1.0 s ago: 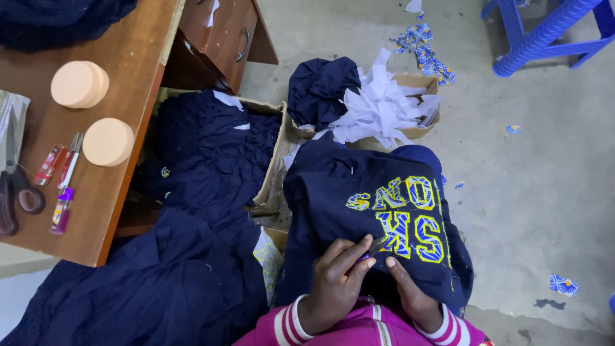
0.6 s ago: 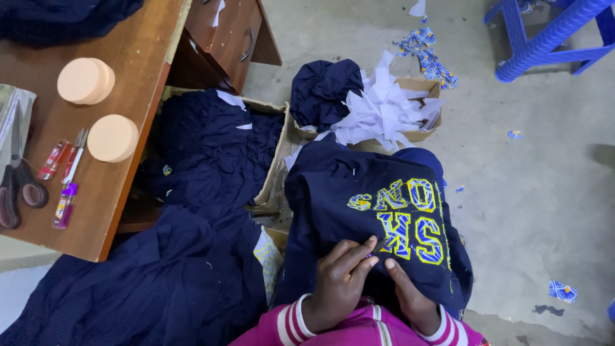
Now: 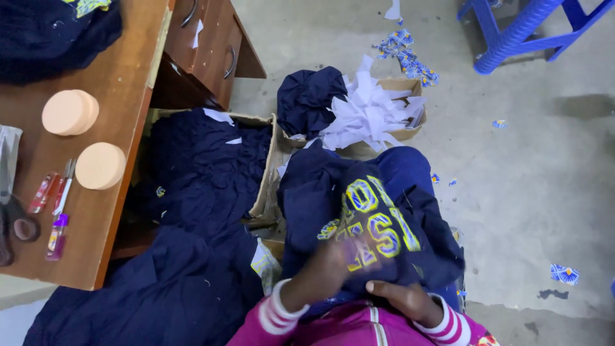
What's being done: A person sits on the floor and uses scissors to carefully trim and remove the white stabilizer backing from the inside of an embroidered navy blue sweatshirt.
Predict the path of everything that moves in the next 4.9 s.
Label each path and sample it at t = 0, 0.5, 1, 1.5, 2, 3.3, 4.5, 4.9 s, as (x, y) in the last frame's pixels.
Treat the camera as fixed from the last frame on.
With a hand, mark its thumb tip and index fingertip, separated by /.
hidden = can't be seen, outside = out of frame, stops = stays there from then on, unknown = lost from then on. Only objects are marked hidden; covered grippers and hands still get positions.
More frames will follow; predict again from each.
navy sweatshirt with yellow and blue lettering: (365, 221) (377, 218) (378, 213) (385, 213) (382, 215) (386, 214) stops
left hand: (353, 268)/(361, 261) (384, 312)/(405, 302) (378, 261)/(382, 225) (383, 263)/(392, 241) (386, 264)/(394, 240) (385, 265)/(397, 244) (386, 267)/(394, 242) (393, 269)/(402, 244)
right hand: (390, 291)/(381, 292) (450, 235)/(435, 226) (414, 253)/(407, 231) (421, 234)/(414, 214) (413, 245)/(403, 227) (430, 228)/(412, 217) (445, 234)/(434, 201) (430, 244)/(429, 212)

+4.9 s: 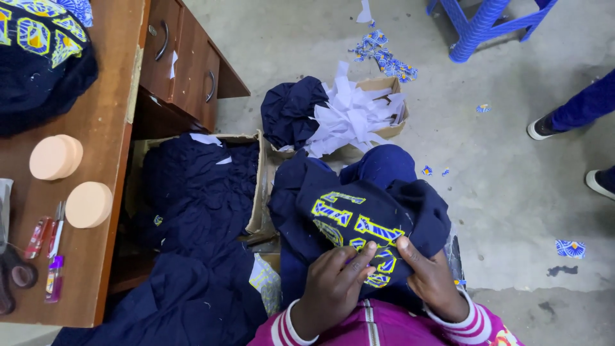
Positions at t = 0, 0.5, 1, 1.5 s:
left hand: (370, 269)/(372, 244) (364, 268)/(366, 245) (353, 255)/(357, 235) (359, 288)/(371, 276)
right hand: (401, 239)/(398, 208) (402, 248)/(388, 234) (399, 242)/(381, 225) (398, 251)/(384, 236)

